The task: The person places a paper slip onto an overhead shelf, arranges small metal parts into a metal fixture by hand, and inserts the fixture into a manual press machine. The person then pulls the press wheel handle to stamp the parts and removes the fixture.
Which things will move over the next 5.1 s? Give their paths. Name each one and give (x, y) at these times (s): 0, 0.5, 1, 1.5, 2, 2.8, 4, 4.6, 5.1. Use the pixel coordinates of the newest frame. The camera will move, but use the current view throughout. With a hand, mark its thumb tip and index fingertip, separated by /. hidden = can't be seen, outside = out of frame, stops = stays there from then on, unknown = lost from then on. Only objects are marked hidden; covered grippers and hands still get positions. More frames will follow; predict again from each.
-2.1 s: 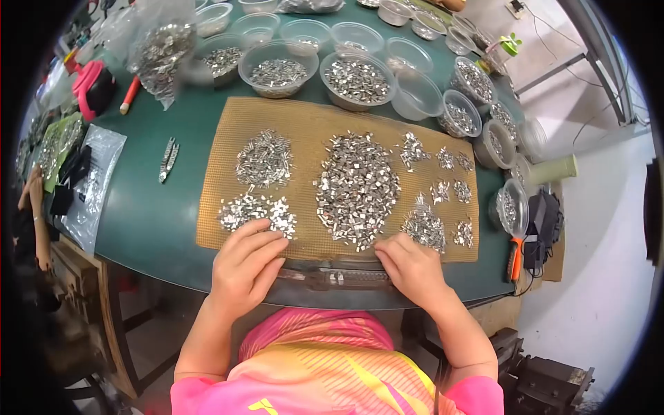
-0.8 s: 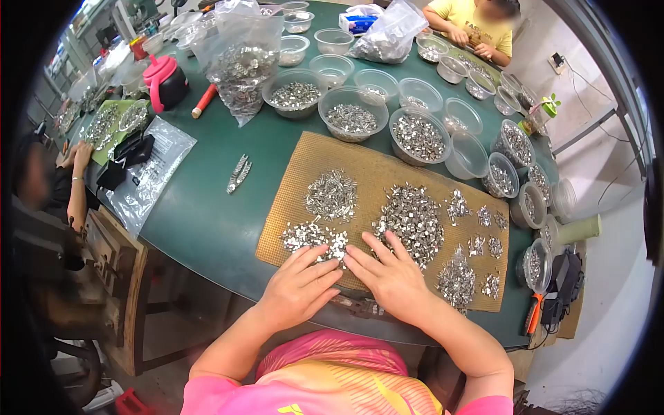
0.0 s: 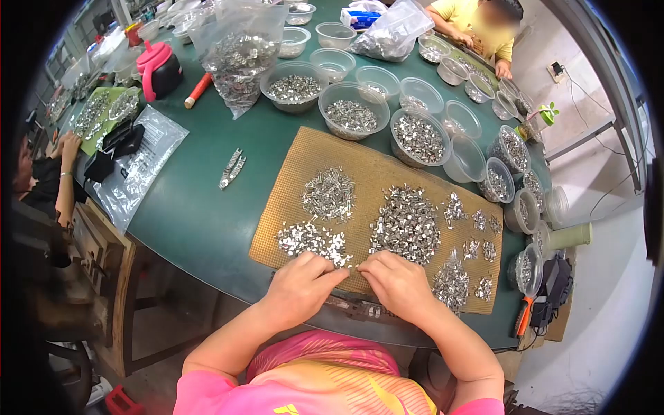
left hand: (331, 284)/(344, 272) (338, 272)/(346, 263) (342, 271)/(348, 267) (347, 269)/(348, 266) (344, 282)/(344, 280) (338, 286)/(339, 282) (339, 281)/(339, 279) (351, 290)/(350, 285) (391, 323)/(397, 318)
right hand: (364, 273)/(363, 268) (355, 270)/(363, 266) (362, 274)/(365, 269) (408, 320)/(414, 315) (412, 323)/(413, 317) (354, 265)/(356, 259) (369, 277)/(374, 275) (408, 323)/(410, 317) (406, 320)/(411, 314)

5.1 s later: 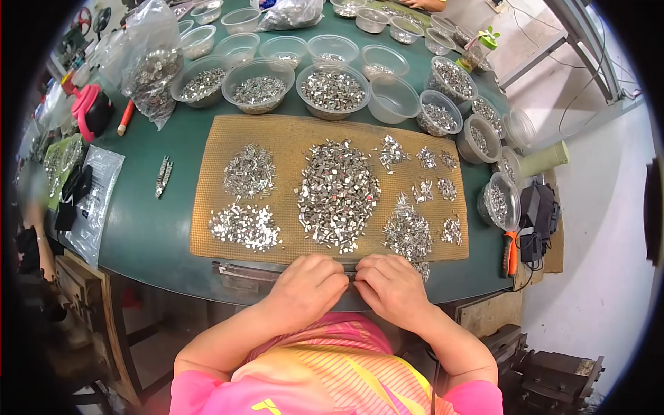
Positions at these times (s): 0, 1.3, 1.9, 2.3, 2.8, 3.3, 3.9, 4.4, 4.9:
left hand: (341, 289)/(343, 283) (261, 255)/(261, 248) (260, 253)/(260, 247) (269, 246)/(267, 242) (278, 246)/(277, 244) (279, 246)/(279, 245) (340, 286)/(340, 280) (342, 284)/(344, 274) (329, 260)/(336, 248)
right hand: (358, 283)/(361, 275) (293, 252)/(291, 247) (292, 252)/(291, 245) (293, 253)/(293, 247) (352, 283)/(351, 279) (349, 284)/(350, 274) (371, 273)/(373, 266) (368, 263)/(361, 247) (380, 264)/(372, 254)

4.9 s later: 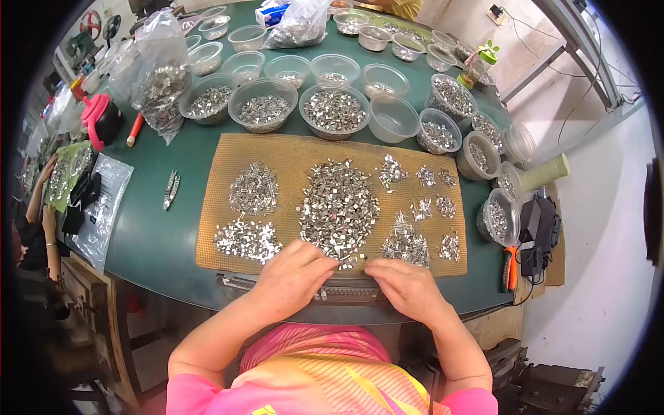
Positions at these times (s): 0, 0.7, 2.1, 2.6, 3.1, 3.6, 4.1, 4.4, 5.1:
left hand: (328, 276)/(335, 264) (341, 271)/(339, 266) (340, 275)/(343, 269) (351, 275)/(348, 268) (342, 264)/(336, 259) (325, 275)/(325, 268) (355, 297)/(356, 292) (336, 277)/(340, 270) (334, 274)/(336, 271)
right hand: (377, 280)/(370, 270) (377, 279)/(380, 275) (371, 291)/(376, 284) (369, 272)/(373, 262) (365, 284)/(370, 277) (362, 275)/(367, 269) stops

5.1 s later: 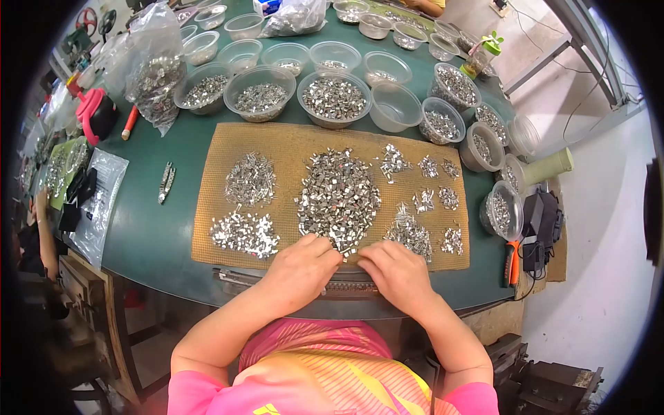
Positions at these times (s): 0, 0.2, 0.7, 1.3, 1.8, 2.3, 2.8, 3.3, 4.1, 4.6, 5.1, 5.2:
left hand: (334, 268)/(335, 264) (337, 271)/(337, 265) (336, 268)/(334, 264) (325, 260)/(324, 252) (322, 270)/(320, 262) (319, 276)/(317, 269) (337, 291)/(339, 285) (317, 283)/(320, 276) stops
right hand: (361, 265)/(366, 258) (358, 255)/(364, 252) (362, 262)/(365, 257) (360, 265)/(360, 257) (357, 274)/(361, 269) (350, 279)/(355, 270) (347, 263)/(355, 260) (351, 264)/(355, 259) (334, 291)/(337, 282) (351, 257)/(358, 253) (356, 259)/(358, 256) (356, 260)/(359, 257)

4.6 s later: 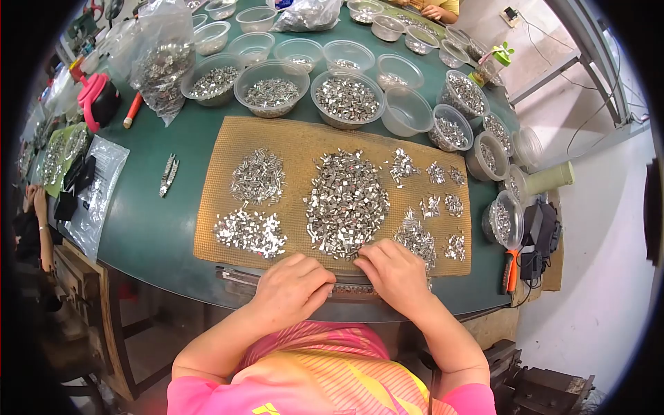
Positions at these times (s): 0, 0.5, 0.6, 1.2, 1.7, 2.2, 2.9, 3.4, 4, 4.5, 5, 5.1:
long hinged metal fixture: (345, 289) (345, 289) (345, 289) (345, 289) (345, 289) (345, 289) (345, 289) (351, 292) (355, 293) (382, 293) (360, 294) (358, 295)
left hand: (330, 287)/(329, 283) (328, 288)/(327, 282) (328, 288)/(327, 282) (328, 286)/(329, 281) (328, 286)/(329, 281) (327, 287)/(330, 281) (329, 287)/(329, 281) (249, 284)/(241, 267) (243, 314)/(233, 299) (370, 312)/(384, 294) (320, 300)/(324, 278) (321, 302)/(325, 280)
right hand: (359, 261)/(366, 257) (363, 262)/(366, 259) (364, 263)/(367, 260) (342, 293)/(345, 284) (375, 287)/(373, 279) (377, 299)/(373, 290) (369, 300)/(359, 288) (392, 293)/(394, 282) (395, 295)/(398, 282) (404, 297)/(403, 281) (392, 307)/(400, 297) (389, 312)/(396, 297)

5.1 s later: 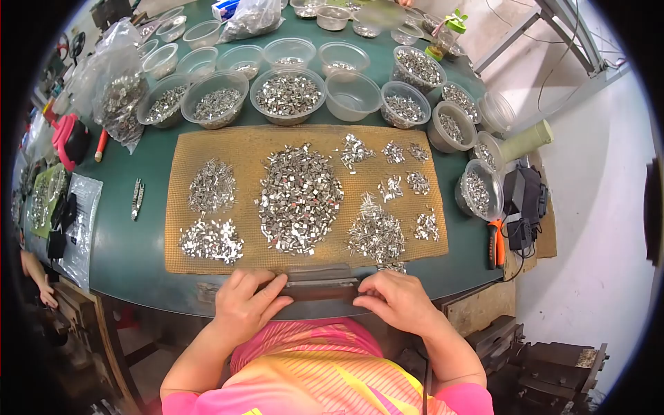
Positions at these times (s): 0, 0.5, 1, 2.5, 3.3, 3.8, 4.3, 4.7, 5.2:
long hinged metal fixture: (321, 289) (320, 300) (309, 296) stops
left hand: (285, 300)/(283, 278) (289, 308)/(286, 291) (287, 308)/(281, 285) (220, 209)/(217, 203) (228, 244)/(229, 230) (253, 267)/(252, 262) (273, 282)/(276, 276) (295, 300)/(295, 294) (297, 300)/(301, 295)
right hand: (356, 304)/(361, 288) (360, 312)/(353, 280) (355, 181)/(352, 172) (356, 292)/(355, 286) (353, 298)/(351, 291) (405, 272)/(404, 263) (404, 282)/(405, 275) (400, 286)/(403, 282) (397, 282)/(403, 277)

